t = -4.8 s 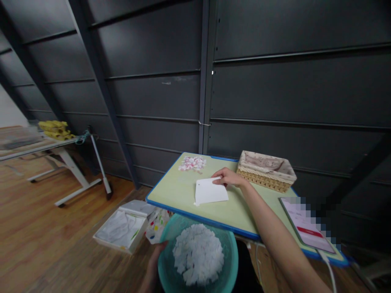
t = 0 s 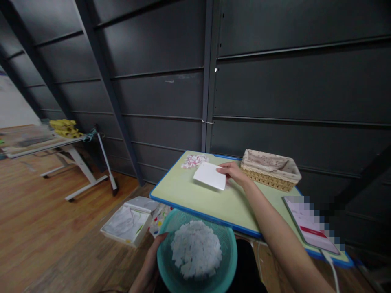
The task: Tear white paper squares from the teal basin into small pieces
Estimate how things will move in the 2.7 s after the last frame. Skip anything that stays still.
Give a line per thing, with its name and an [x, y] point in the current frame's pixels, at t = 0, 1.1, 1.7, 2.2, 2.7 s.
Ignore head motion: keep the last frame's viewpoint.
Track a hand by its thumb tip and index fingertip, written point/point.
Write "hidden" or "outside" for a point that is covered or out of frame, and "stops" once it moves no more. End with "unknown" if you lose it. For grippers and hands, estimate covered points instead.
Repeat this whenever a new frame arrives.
white square card: [210, 176] [217, 181] [217, 181] [216, 183] [214, 193]
right hand: [217, 172]/[216, 174] [222, 175]/[220, 176] [221, 176]/[218, 175] [221, 178]/[217, 177] [218, 186]/[213, 185]

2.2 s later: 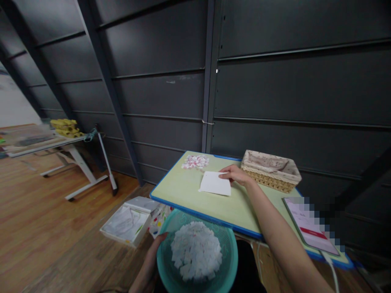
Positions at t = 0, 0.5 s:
white square card: [216, 183] [214, 193]
right hand: [221, 178]/[218, 178] [218, 186]/[214, 186]

